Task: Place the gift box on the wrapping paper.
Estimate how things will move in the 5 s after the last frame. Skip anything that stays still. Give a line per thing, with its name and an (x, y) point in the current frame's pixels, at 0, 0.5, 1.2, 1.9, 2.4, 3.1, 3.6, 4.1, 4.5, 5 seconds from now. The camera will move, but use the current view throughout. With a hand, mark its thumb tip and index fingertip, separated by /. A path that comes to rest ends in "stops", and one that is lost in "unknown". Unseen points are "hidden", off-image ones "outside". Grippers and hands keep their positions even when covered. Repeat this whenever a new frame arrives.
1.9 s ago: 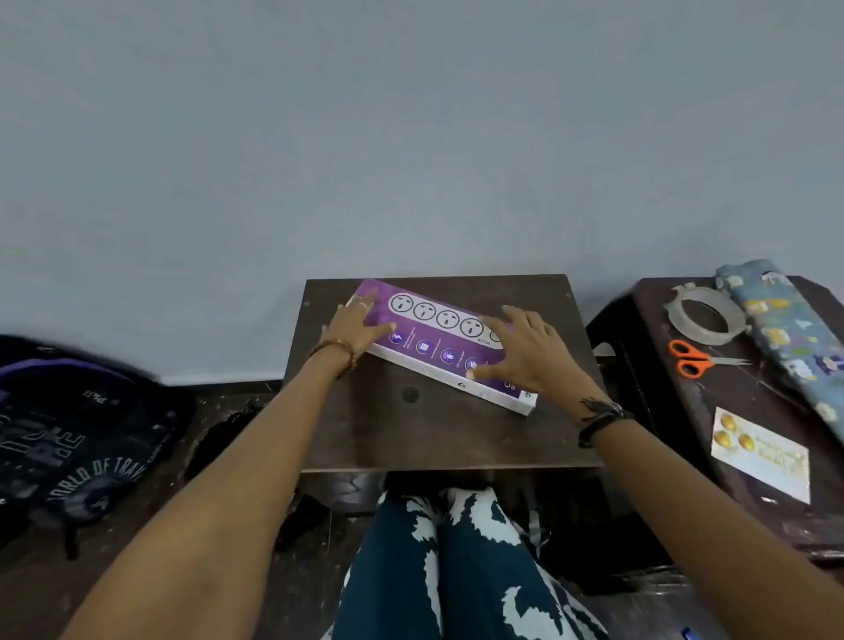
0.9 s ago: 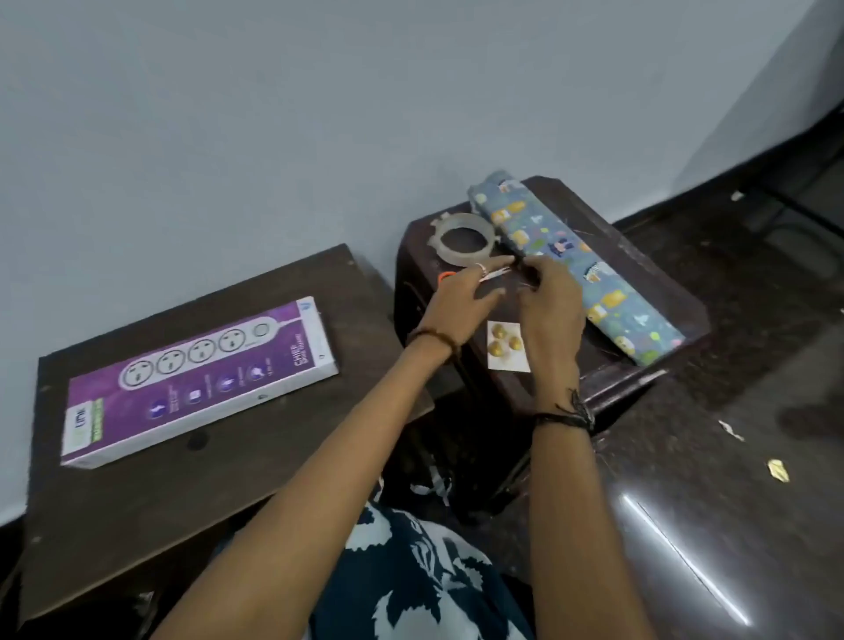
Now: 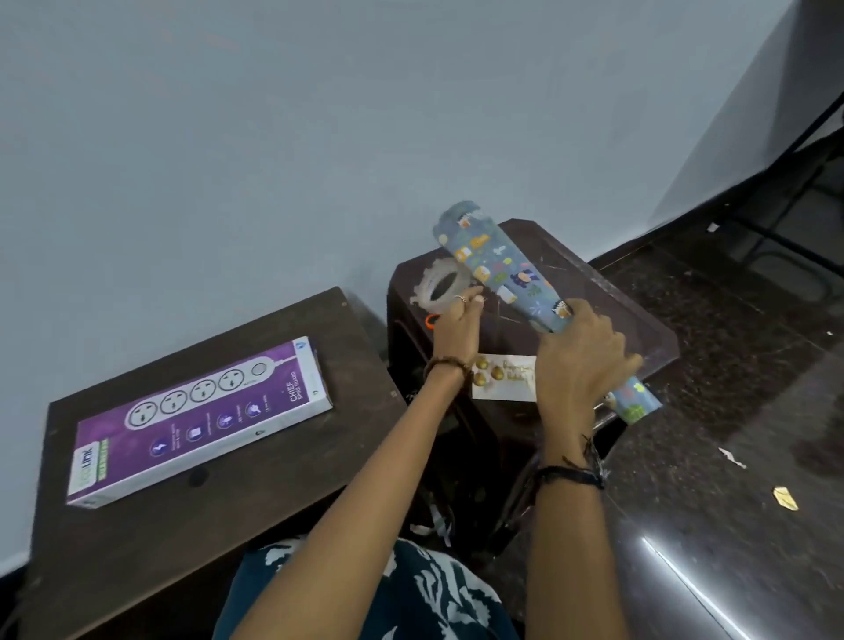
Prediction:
purple power strip box: (198, 421) (198, 421) (198, 421) (198, 421) (198, 421) (198, 421) (296, 386) (280, 296) (267, 283) (312, 405)
blue animal-print wrapping paper: (538, 302) (554, 304) (544, 291) (309, 357) (228, 393) (255, 385) (215, 399) (175, 378) (281, 453) (291, 477)
roll of clear tape: (442, 284) (461, 279) (451, 284) stops
left hand: (475, 297)/(480, 288) (463, 294)/(460, 287) (470, 305)/(471, 286) (316, 370)/(323, 359) (229, 383)/(183, 363) (189, 432)/(165, 371) (147, 443)/(132, 436) (105, 403)/(98, 395) (194, 412)/(193, 384) (143, 421)/(174, 429)
right hand: (563, 330)/(574, 297) (567, 319)/(573, 309) (561, 302)/(567, 308) (327, 388)/(340, 379) (257, 387)/(260, 413) (302, 324)/(250, 357) (258, 370)/(302, 374) (277, 276)/(325, 242) (294, 271)/(346, 231) (371, 347)/(387, 353)

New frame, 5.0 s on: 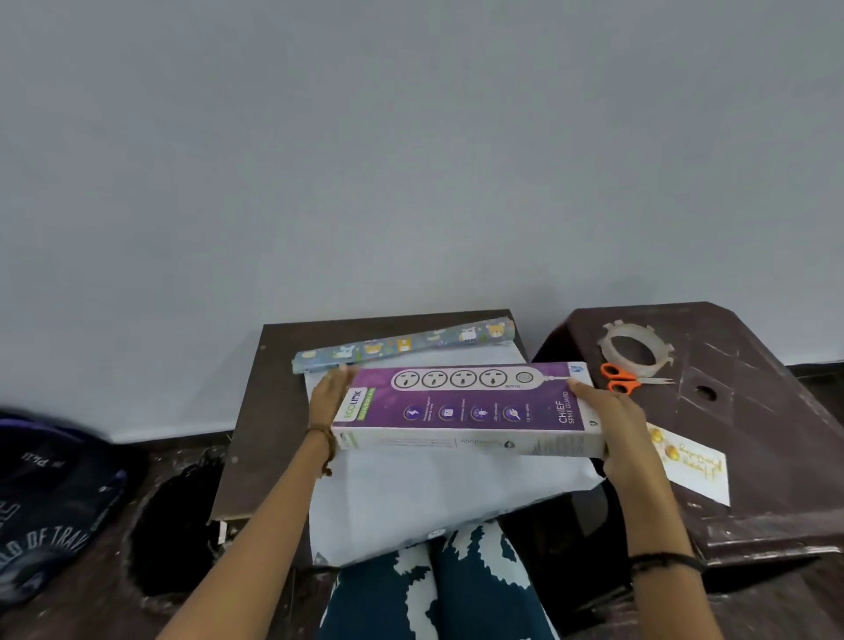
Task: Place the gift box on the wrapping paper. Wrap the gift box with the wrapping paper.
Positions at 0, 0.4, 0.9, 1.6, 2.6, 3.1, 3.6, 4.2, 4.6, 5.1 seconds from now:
purple power strip box: (467, 406) (464, 394) (423, 358) (440, 373) (446, 386) (437, 413) (431, 416) (417, 417) (416, 409) (409, 417)
blue animal-print wrapping paper: (442, 465) (442, 465) (429, 446) (429, 446) (430, 457) (424, 485) (418, 516) (431, 479) (440, 479) (429, 481)
left hand: (343, 365)/(361, 381) (385, 380)/(381, 385) (346, 362)/(355, 357) (382, 422)/(371, 372) (467, 524)/(479, 497) unknown
right hand: (570, 378)/(575, 389) (515, 381)/(533, 377) (428, 405)/(409, 334) (414, 440)/(385, 387) (414, 429)/(377, 389) (387, 456)/(363, 408) (392, 438)/(384, 409) (412, 445)/(423, 382) (408, 384)/(419, 358) (414, 347)/(407, 334)

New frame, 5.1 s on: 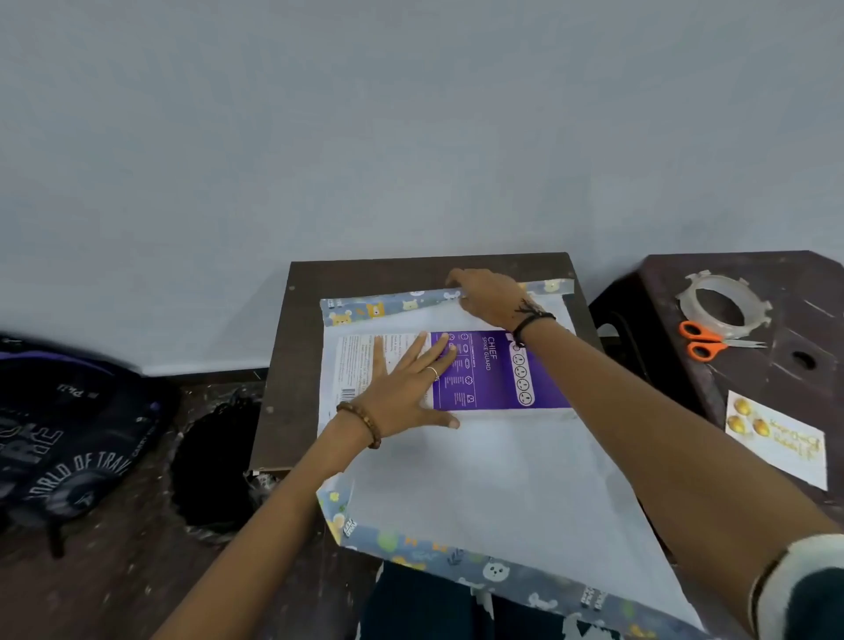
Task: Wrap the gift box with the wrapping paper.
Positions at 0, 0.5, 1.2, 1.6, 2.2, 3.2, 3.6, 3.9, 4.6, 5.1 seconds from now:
purple power strip box: (451, 371) (453, 388) hidden hidden hidden hidden hidden hidden (457, 347) (457, 343)
blue animal-print wrapping paper: (472, 439) (474, 440) (456, 445) (460, 435) (458, 438) (465, 437) (464, 438) (463, 444) (459, 411) (461, 407)
left hand: (458, 411)/(451, 341) (448, 430)/(447, 355) (437, 460)/(420, 416) (418, 460)/(386, 411) (365, 405)/(345, 385) (463, 356)/(457, 316) (459, 354)/(455, 318) (433, 374)/(440, 379) (416, 425)/(427, 391) (417, 420)/(423, 385)
right hand: (461, 295)/(452, 280) (474, 258)/(459, 258) (472, 423)/(475, 402) (499, 404)/(490, 399) (509, 419)/(507, 388) (585, 318)/(590, 349) (602, 336)/(594, 351) (517, 383)/(510, 342) (459, 373)/(448, 340) (459, 364)/(448, 336)

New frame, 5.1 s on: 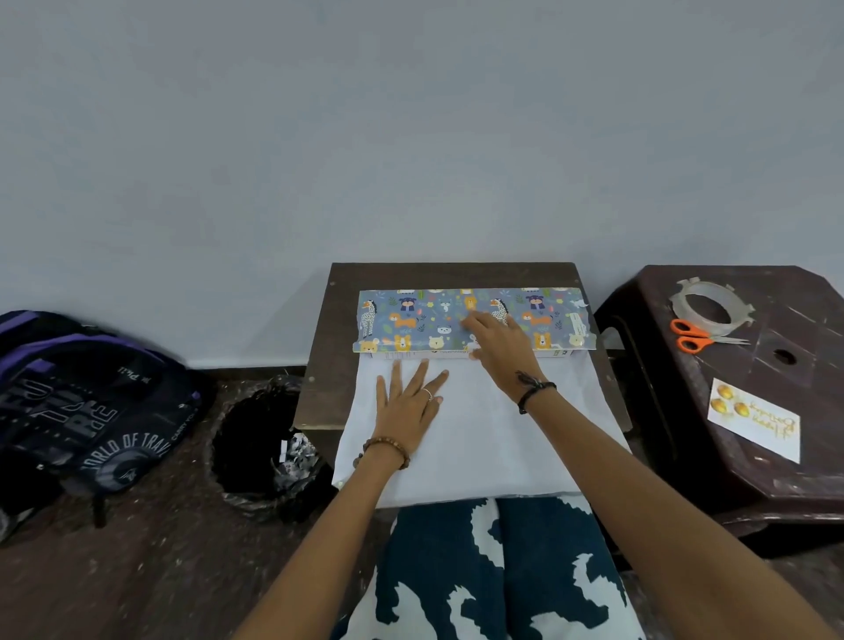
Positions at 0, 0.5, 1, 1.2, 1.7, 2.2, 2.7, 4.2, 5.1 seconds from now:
left hand: (436, 393)/(442, 366) (442, 394)/(409, 365) (442, 394)/(419, 365) (443, 394)/(420, 364) (451, 390)/(419, 357) (442, 392)/(416, 355) (454, 392)/(420, 350) (449, 409)/(440, 370) (438, 410)/(453, 383)
right hand: (474, 348)/(466, 324) (472, 347)/(463, 318) (478, 359)/(471, 332) (482, 354)/(471, 326) (480, 352)/(470, 327) (479, 358)/(470, 331) (485, 330)/(471, 315) (493, 349)/(488, 332) (485, 368)/(483, 369)

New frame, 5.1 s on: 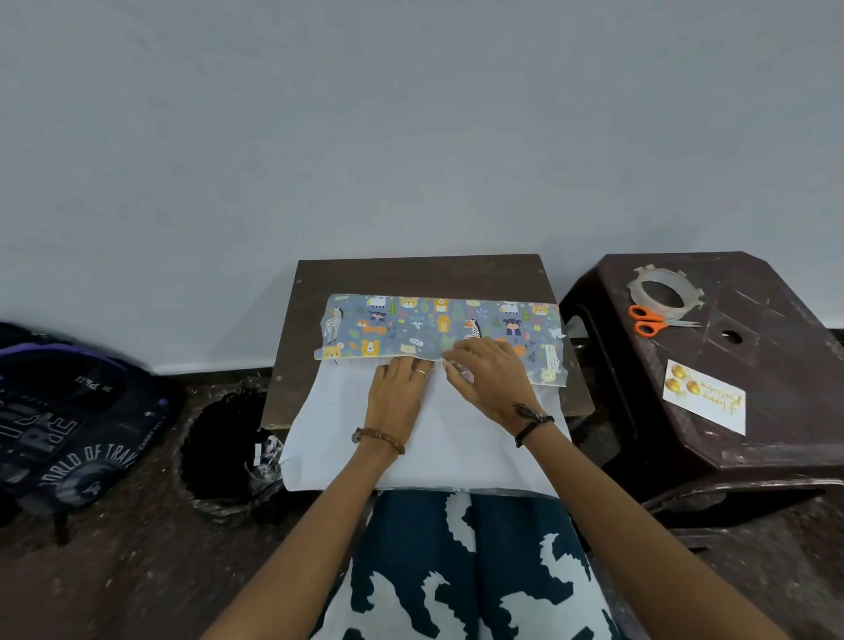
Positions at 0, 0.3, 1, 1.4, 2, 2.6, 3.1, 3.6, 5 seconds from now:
blue animal-print wrapping paper: (437, 385) (440, 385) (444, 370) stops
left hand: (409, 403)/(423, 376) (414, 394)/(422, 378) (383, 351)/(394, 361) (371, 358)/(378, 364) (361, 355)/(380, 362) (383, 365)/(384, 361) (409, 358)/(403, 346) (410, 365)/(403, 346) (405, 367)/(411, 340)
right hand: (451, 360)/(451, 360) (446, 358)/(453, 353) (441, 338)/(439, 317) (440, 345)/(439, 321) (440, 338)/(439, 313) (440, 330)/(439, 310) (441, 333)/(437, 309) (434, 333)/(436, 308) (459, 325)/(430, 303)

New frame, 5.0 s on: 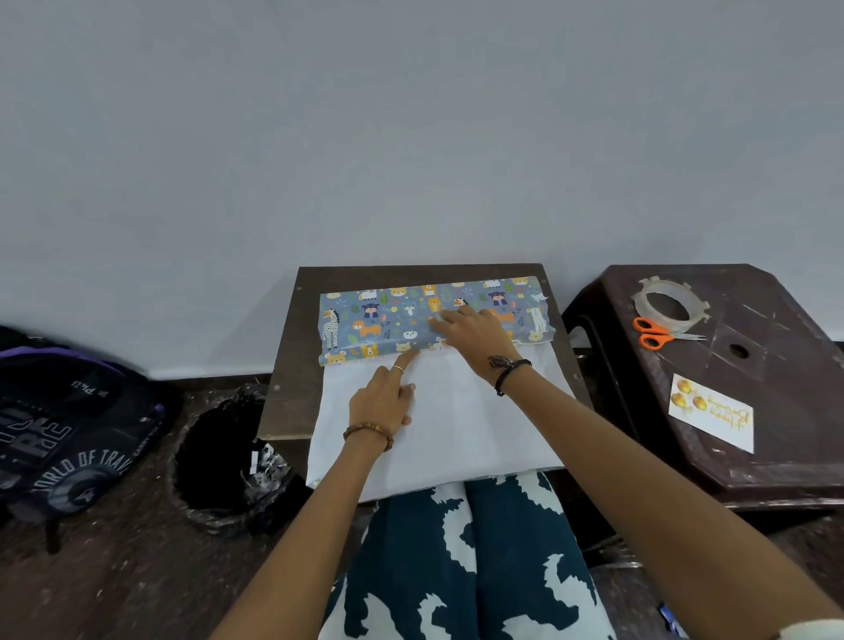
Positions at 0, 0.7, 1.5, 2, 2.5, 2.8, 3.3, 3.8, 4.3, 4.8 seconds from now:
left hand: (405, 378)/(411, 350) (406, 382)/(412, 361) (404, 383)/(406, 348) (402, 379)/(402, 334) (403, 377)/(403, 332) (403, 380)/(410, 335) (403, 380)/(405, 335) (397, 379)/(399, 333) (412, 434)/(420, 378) (417, 436)/(421, 384)
right hand: (461, 336)/(432, 312) (478, 358)/(467, 323) (450, 332)/(458, 317) (488, 353)/(486, 355) (501, 351)/(535, 338) (508, 347)/(525, 344) (529, 344)/(530, 355) (533, 343)/(534, 355) (535, 336)/(523, 351) (435, 344)/(433, 320)

